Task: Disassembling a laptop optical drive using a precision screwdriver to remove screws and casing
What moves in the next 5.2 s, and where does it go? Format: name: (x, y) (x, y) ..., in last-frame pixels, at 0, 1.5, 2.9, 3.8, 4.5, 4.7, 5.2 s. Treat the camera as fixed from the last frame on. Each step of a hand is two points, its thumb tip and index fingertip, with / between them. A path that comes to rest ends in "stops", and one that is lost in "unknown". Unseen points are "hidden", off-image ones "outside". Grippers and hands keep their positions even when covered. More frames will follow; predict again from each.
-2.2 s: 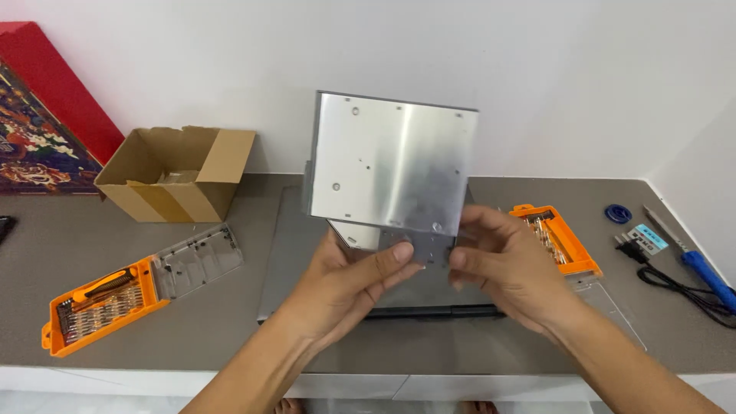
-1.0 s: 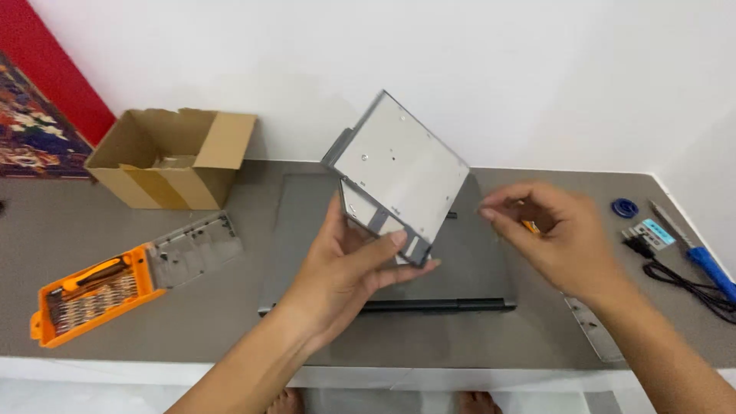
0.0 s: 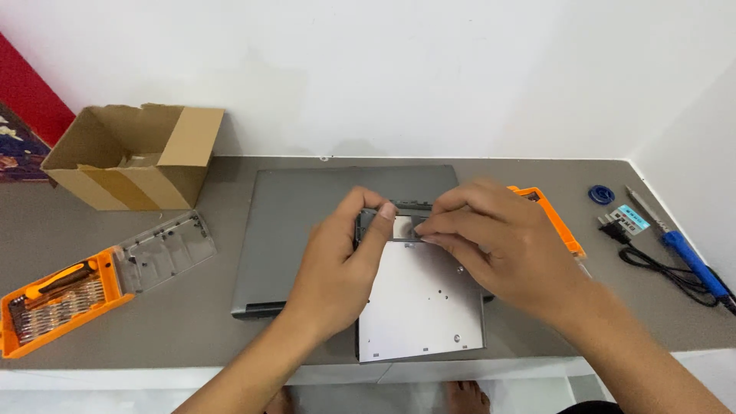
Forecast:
silver and gray optical drive: (419, 285) (388, 276) (410, 265) (362, 241) (380, 228) (377, 220) (382, 219)
orange and black precision screwdriver: hidden hidden hidden (496, 212) (513, 202) (468, 232) (453, 227)
left hand: (391, 209)/(390, 232) (349, 203)/(354, 226) (368, 194)/(372, 206) (327, 189)/(304, 186) (366, 215)/(371, 175) (375, 217)/(378, 168) (387, 222)/(392, 169)
right hand: (433, 230)/(421, 231) (413, 243)/(372, 222) (444, 245)/(420, 202) (493, 224)/(499, 204) (513, 214)/(495, 184) (467, 240)/(455, 212) (472, 225)/(446, 205)

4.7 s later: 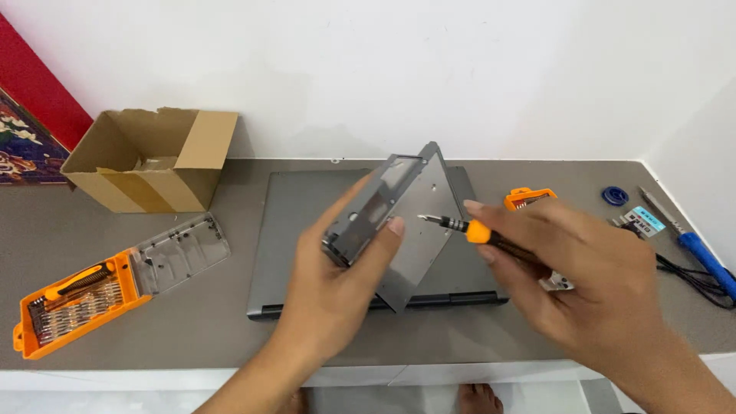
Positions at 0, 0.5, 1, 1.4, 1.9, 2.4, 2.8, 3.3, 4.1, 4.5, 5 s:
silver and gray optical drive: (397, 224) (402, 224) (402, 224) (399, 223) (403, 216) (411, 221) (412, 219) (408, 217) (410, 218) (413, 222) (404, 219)
orange and black precision screwdriver: (489, 237) (473, 232) (469, 231) (473, 238) (491, 241) (486, 247) (497, 246) (483, 250) (477, 251) (486, 249) (473, 248)
left hand: (396, 222)/(396, 173) (409, 227)/(411, 174) (412, 232)/(412, 178) (407, 233)/(406, 176) (411, 240)/(408, 171) (421, 248)/(415, 176) (422, 248)/(415, 175) (414, 247)/(408, 175) (415, 250)/(412, 179) (416, 250)/(412, 180) (413, 246)/(406, 177)
right hand: (488, 245)/(476, 216) (492, 229)/(466, 209) (488, 229)/(460, 207) (510, 243)/(455, 216) (473, 258)/(493, 221) (495, 231)/(521, 274) (476, 248)/(489, 244) (457, 251)/(470, 248) (447, 257)/(469, 237) (449, 249)/(479, 244) (435, 253)/(459, 237)

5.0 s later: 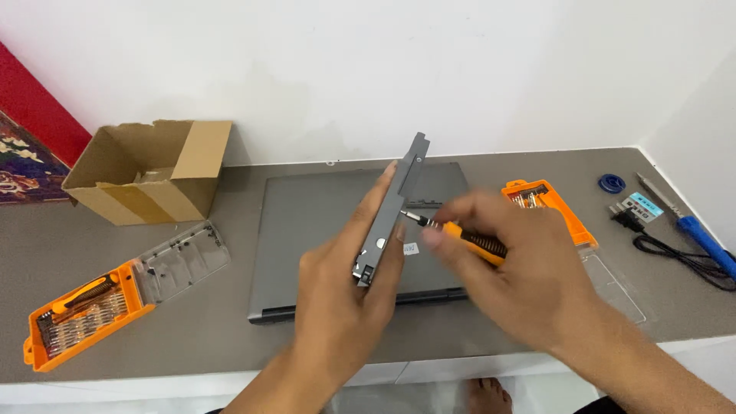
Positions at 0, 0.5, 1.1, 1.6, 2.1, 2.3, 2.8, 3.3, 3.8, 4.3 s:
silver and gray optical drive: (391, 209) (395, 213) (391, 212) (389, 213) (376, 205) (375, 204) (379, 210) (377, 211) (373, 220) (424, 261)
orange and black precision screwdriver: (462, 236) (461, 237) (449, 229) (461, 238) (445, 234) (442, 220) (441, 241) (432, 237) (484, 204) (532, 176)
left hand: (401, 236)/(391, 168) (403, 241)/(394, 175) (400, 235)/(392, 173) (398, 239)/(391, 176) (386, 232)/(378, 168) (384, 227)/(378, 163) (387, 233)/(384, 174) (385, 235)/(385, 176) (369, 210)/(360, 190) (409, 233)/(402, 225)
right hand: (425, 242)/(449, 226) (433, 235)/(447, 237) (432, 235)/(449, 214) (437, 232)/(444, 243) (428, 238)/(437, 232) (436, 228)/(438, 210) (428, 248)/(438, 225) (433, 224)/(443, 256) (488, 180)/(458, 204) (488, 201)/(512, 197)

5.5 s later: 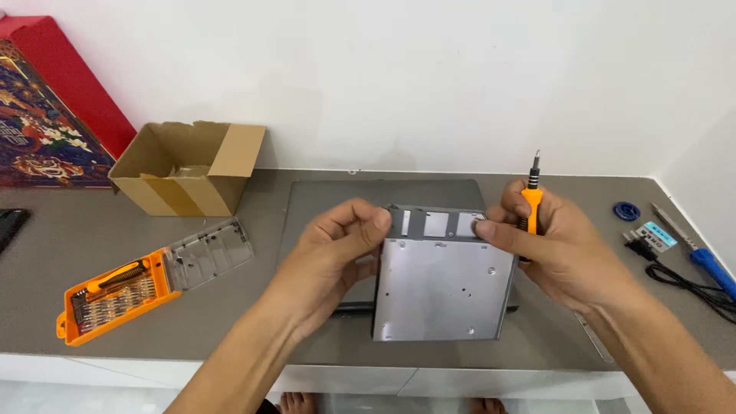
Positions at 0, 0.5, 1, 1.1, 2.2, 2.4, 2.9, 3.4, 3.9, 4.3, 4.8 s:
silver and gray optical drive: (444, 274) (450, 277) (439, 272) (436, 272) (361, 268) (367, 262) (420, 230) (464, 205) (420, 212) (424, 222) (462, 196)
orange and black precision screwdriver: (532, 205) (533, 205) (536, 210) (530, 209) (568, 238) (569, 230) (578, 234) (598, 243) stops
left hand: (387, 216)/(379, 228) (384, 212)/(390, 225) (376, 205)/(376, 227) (377, 202)/(375, 231) (291, 226)/(299, 230) (295, 223)/(303, 225) (357, 202)/(364, 191) (431, 173)/(407, 162) (399, 212)/(397, 189) (400, 205)/(402, 189) (429, 247)/(396, 161)
right hand: (483, 231)/(525, 220) (486, 229)/(526, 220) (477, 228)/(525, 220) (471, 228)/(516, 219) (549, 240)/(553, 245) (560, 234)/(563, 233) (547, 210)/(537, 202) (478, 215)/(482, 189) (453, 297)/(445, 237) (474, 211)/(472, 168) (500, 213)/(481, 187)

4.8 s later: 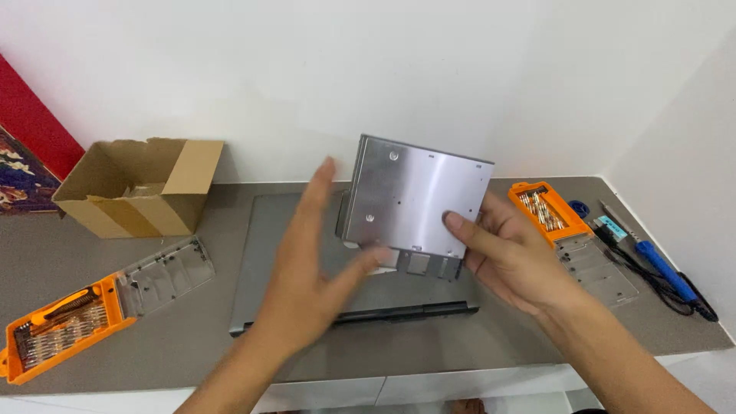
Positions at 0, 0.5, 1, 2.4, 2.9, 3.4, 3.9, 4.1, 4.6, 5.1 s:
silver and gray optical drive: (414, 205) (410, 244) (406, 220) (427, 284) (440, 276) (382, 256) (370, 250) (388, 239) (346, 215) (295, 200)
gray plastic drive bezel strip: (392, 225) (392, 225) (392, 225) (392, 225) (392, 225) (392, 225) (392, 225) (392, 225) (392, 225) (376, 227)
left hand: (381, 256)/(344, 174) (328, 240)/(357, 231) (358, 239)/(352, 237) (433, 307)/(421, 270) (436, 283)/(431, 261) (340, 258)/(352, 233) (343, 250)/(362, 222) (354, 259)/(358, 245) (315, 238)/(321, 229) (280, 220)/(259, 213)
right hand: (449, 219)/(432, 195) (468, 252)/(437, 252) (453, 234)/(450, 204) (433, 300)/(419, 272) (418, 278)/(409, 256) (413, 265)/(410, 248) (432, 250)/(407, 235) (450, 245)/(424, 206) (547, 192)/(537, 191) (394, 230)/(383, 221)

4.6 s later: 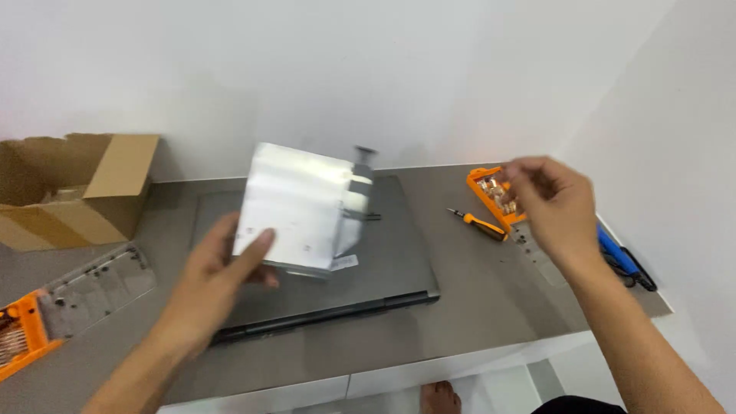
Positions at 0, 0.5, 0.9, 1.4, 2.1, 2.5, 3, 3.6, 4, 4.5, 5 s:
silver and gray optical drive: (301, 210) (240, 196) (296, 275) (300, 297) (320, 237) (321, 241) (317, 240) (321, 244) (322, 245) (316, 253) (315, 260)
gray plastic drive bezel strip: (370, 217) (336, 221) (402, 165) (367, 231) (459, 166) (414, 214) (387, 219) (372, 206) (364, 237) (356, 244) (328, 256)
left hand: (267, 237)/(274, 226) (224, 220)/(199, 213) (259, 262)/(268, 255) (318, 248)/(365, 288) (302, 261)/(323, 223) (294, 261)/(321, 226) (298, 262)/(320, 223) (297, 265)/(322, 231) (309, 266)/(331, 229) (311, 270)/(331, 236) (307, 278)/(340, 244)
right hand: (504, 176)/(494, 176) (355, 222)/(344, 213) (413, 178)/(388, 174) (333, 276)/(340, 241) (447, 183)/(418, 180) (405, 224)/(412, 193) (404, 219)/(414, 200) (408, 220)/(391, 167) (390, 232)/(403, 189) (388, 254)/(388, 227) (368, 256)/(366, 245)

